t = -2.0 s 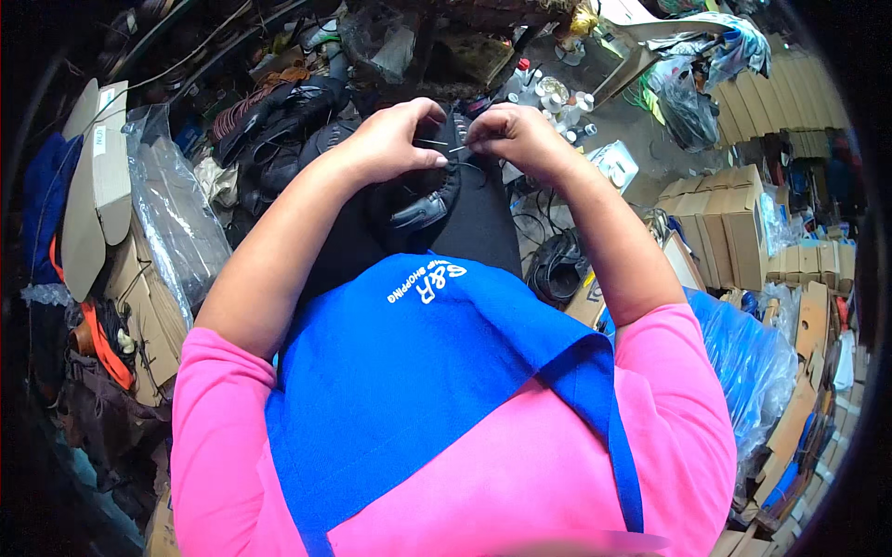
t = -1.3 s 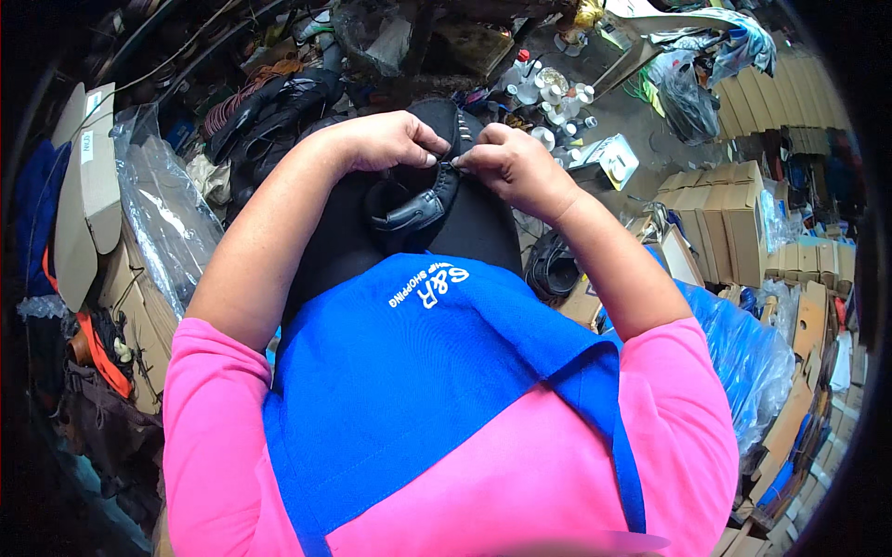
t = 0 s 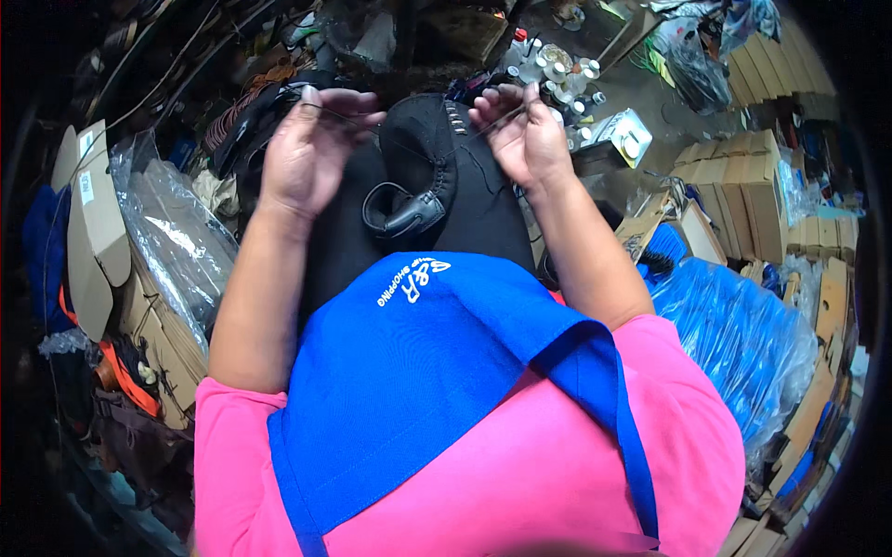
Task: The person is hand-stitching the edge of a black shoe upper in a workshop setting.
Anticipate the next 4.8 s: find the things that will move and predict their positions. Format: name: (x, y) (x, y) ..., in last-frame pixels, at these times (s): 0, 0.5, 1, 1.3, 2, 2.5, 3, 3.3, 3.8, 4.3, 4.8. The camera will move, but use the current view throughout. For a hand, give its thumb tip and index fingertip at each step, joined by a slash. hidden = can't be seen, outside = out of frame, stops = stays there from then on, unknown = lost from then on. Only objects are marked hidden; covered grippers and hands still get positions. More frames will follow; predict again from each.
black leather shoe upper: (415, 181) (415, 181) (438, 180) (432, 183) (431, 196) (424, 185) stops
black thread with needles: (471, 138) (441, 157) (433, 182) (433, 182) (457, 177) (448, 173) (437, 175) (428, 174) (431, 170) stops
left hand: (315, 87)/(351, 91) (257, 152)/(266, 135) (416, 229)/(404, 196) (398, 219)/(403, 188) (451, 158)/(448, 120) (437, 149)/(446, 120) (438, 153)/(450, 133) (434, 155)/(449, 134) stops
right hand: (535, 84)/(504, 92) (544, 155)/(539, 151) (446, 137)/(450, 99) (456, 148)/(474, 142) (464, 186)/(478, 181) (489, 176)/(474, 165) (483, 172)/(472, 163) (476, 174)/(466, 163) (472, 165)/(458, 160) (476, 173)/(462, 162) (473, 172)/(462, 162)

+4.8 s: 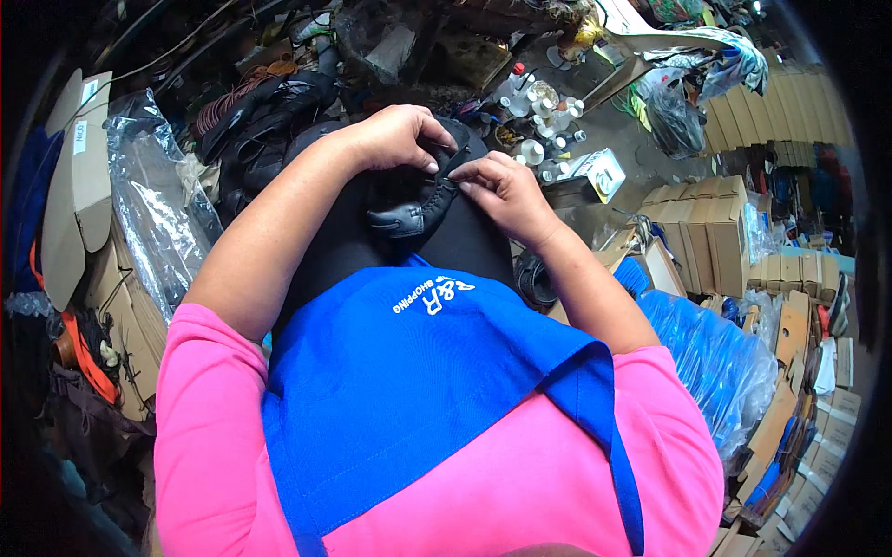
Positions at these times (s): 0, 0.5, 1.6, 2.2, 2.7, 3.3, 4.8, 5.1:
left hand: (428, 173)/(452, 148) (428, 173)/(452, 148) (434, 169)/(449, 160) (436, 170)/(448, 160) (429, 176)/(450, 161) (430, 175)/(449, 159) (321, 77)/(350, 91) (325, 82)/(325, 104)
right hand: (468, 189)/(459, 179) (469, 186)/(459, 178) (473, 196)/(462, 182) (472, 189)/(459, 178) (473, 182)/(460, 176) (472, 180)/(460, 176) (556, 142)/(544, 169) (547, 175)/(540, 210)

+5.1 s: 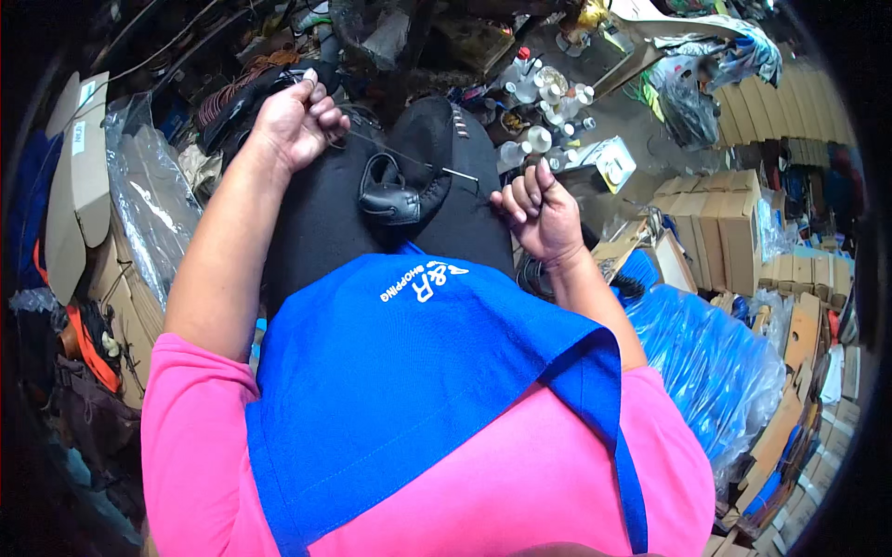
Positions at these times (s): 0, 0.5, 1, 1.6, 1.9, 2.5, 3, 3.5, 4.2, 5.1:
black thread with needles: (446, 170) (441, 171) (428, 167) (434, 168) (433, 168) (436, 168) (438, 166) (435, 166) (456, 164) (422, 164)
left hand: (316, 71)/(315, 92) (248, 136)/(275, 112) (362, 169)/(375, 157) (388, 172)/(403, 164) unknown
right hand: (549, 162)/(541, 199) (536, 159)/(538, 133) (472, 193)/(452, 172) (469, 173)/(451, 166) (469, 172)/(450, 165) (469, 173)/(451, 165) (464, 179)/(448, 164) (446, 173)/(443, 163) (477, 186)/(484, 182) (530, 164)/(522, 154)

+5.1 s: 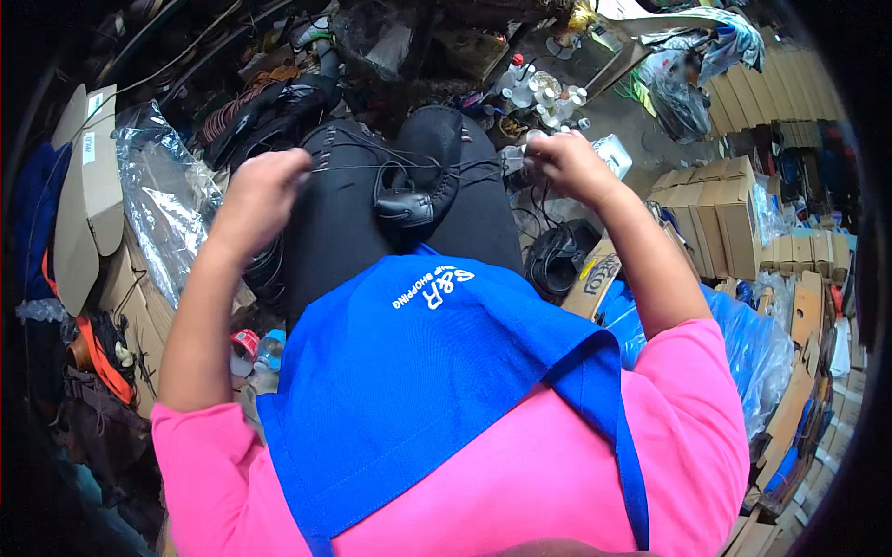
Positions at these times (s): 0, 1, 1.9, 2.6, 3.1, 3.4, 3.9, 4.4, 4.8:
black thread with needles: (432, 167) (433, 171) (455, 167) (451, 171) (446, 167) (442, 169) (429, 171) (455, 170) (452, 170)
left hand: (300, 175)/(305, 167) (59, 212)/(49, 202) (436, 168)/(440, 151) (429, 178)/(456, 162) (432, 158)/(448, 138) (428, 153)/(434, 126) (320, 209)/(311, 202) (310, 76)/(310, 115) (288, 84)/(290, 113)
right hand: (532, 163)/(525, 154) (670, 247)/(665, 237) (468, 169)/(461, 160) (480, 181)/(464, 174) (460, 176)/(456, 160) (453, 174)/(450, 162) (469, 195)/(480, 179) (543, 125)/(533, 158) (561, 148)/(554, 182)

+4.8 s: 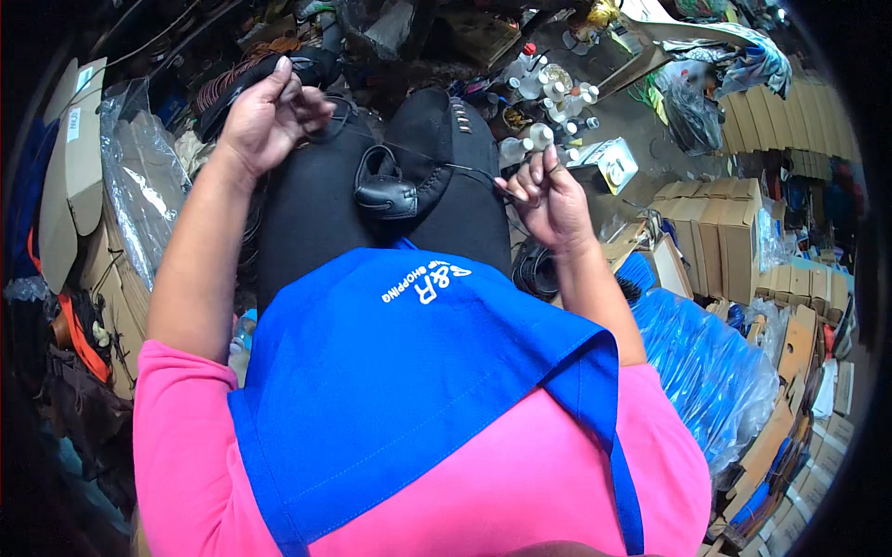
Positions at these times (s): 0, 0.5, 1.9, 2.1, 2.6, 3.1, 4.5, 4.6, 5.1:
left hand: (272, 60)/(270, 92) (446, 155)/(440, 100) (430, 139)/(440, 123) (422, 145)/(448, 131) (417, 146)/(448, 132) (420, 146)/(449, 133) (424, 156)/(450, 136) (393, 113)/(420, 92) (381, 166)/(392, 157)
right hand: (564, 150)/(553, 186) (455, 174)/(464, 162) (489, 178)/(471, 162) (491, 173)/(477, 159) (490, 174)/(475, 162) (490, 173)/(474, 160) (464, 168)/(458, 158) (467, 171)/(458, 156) (468, 191)/(448, 161)

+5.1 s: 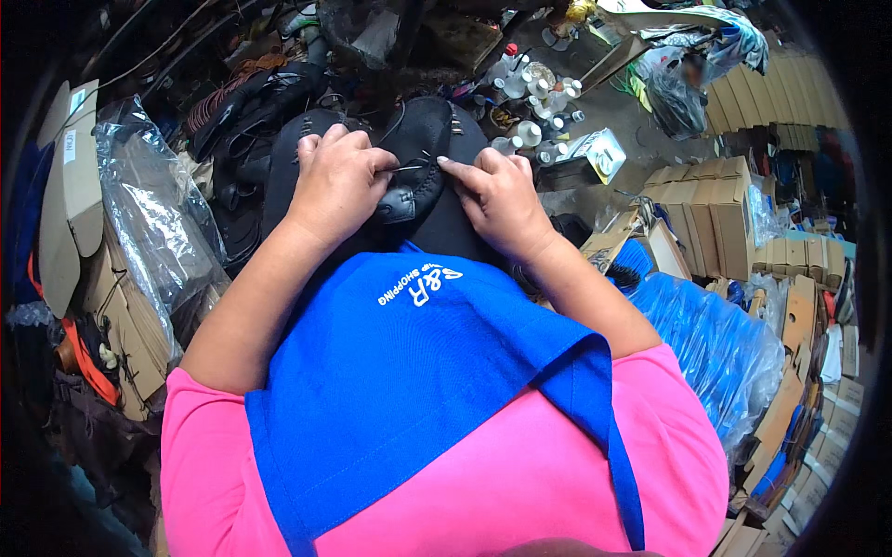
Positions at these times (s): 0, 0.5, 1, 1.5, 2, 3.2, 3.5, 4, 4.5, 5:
left hand: (379, 171)/(390, 161) (383, 163)/(403, 151) (389, 161)/(404, 156) (403, 158)/(417, 147) (397, 164)/(412, 147) (407, 138)/(403, 126) (396, 169)/(399, 158) (396, 160)/(404, 150) (410, 164)/(408, 148) (400, 165)/(390, 160)
right hand: (465, 190)/(444, 161) (469, 162)/(446, 154) (469, 162)/(446, 156) (463, 165)/(442, 154) (468, 173)/(452, 153) (464, 165)/(445, 152) (465, 170)/(448, 155) (464, 167)/(447, 152) (447, 167)/(441, 153) (457, 155)/(469, 153)

